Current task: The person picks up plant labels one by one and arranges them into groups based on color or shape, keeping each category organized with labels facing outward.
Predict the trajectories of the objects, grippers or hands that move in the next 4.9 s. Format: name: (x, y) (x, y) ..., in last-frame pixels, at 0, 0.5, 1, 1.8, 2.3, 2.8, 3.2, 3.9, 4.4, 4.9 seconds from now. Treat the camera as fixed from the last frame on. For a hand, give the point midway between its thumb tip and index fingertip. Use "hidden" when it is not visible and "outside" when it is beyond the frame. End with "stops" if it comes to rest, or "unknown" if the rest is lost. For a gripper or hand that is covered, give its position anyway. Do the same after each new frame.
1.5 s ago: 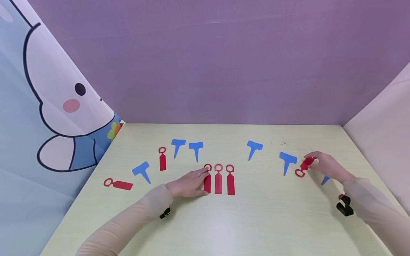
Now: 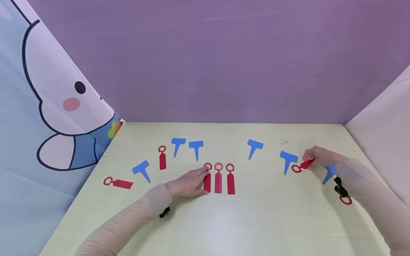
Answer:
red ring-top plant label: (304, 166) (305, 165) (306, 164) (298, 161) (288, 160) (274, 160) (264, 161) (251, 169) (247, 173) (244, 176)
right hand: (305, 166) (306, 166) (305, 166) (296, 161) (286, 159) (273, 158) (264, 160) (252, 168) (248, 172) (245, 174)

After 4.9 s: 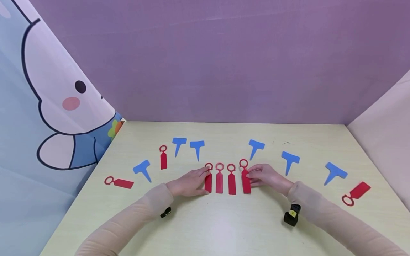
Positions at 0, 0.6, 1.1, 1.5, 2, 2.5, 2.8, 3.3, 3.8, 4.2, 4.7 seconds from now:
right hand: (246, 175) (244, 175) (243, 176) (243, 177) (244, 177) (248, 179) (254, 177) (269, 173) (287, 172) (300, 172) (322, 172)

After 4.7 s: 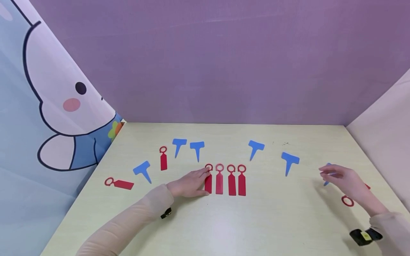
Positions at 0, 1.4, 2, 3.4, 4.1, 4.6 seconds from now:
right hand: (321, 173) (351, 191) (352, 196) (354, 195) (351, 196) (356, 198)

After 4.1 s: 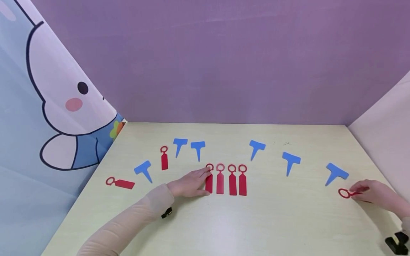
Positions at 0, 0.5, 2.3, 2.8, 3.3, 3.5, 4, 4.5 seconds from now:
red ring-top plant label: (357, 193) (360, 196) hidden (308, 181) (292, 177) (286, 176) (274, 176) (266, 177)

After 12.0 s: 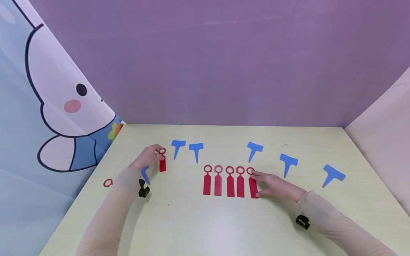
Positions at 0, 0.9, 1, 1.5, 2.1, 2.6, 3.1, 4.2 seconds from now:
red ring-top plant label: (162, 160) (162, 160) (162, 160) (162, 159) (162, 159) (162, 159) (163, 160) (179, 167)
left hand: (162, 153) (162, 153) (161, 153) (161, 153) (161, 152) (160, 152) (161, 152) (177, 157)

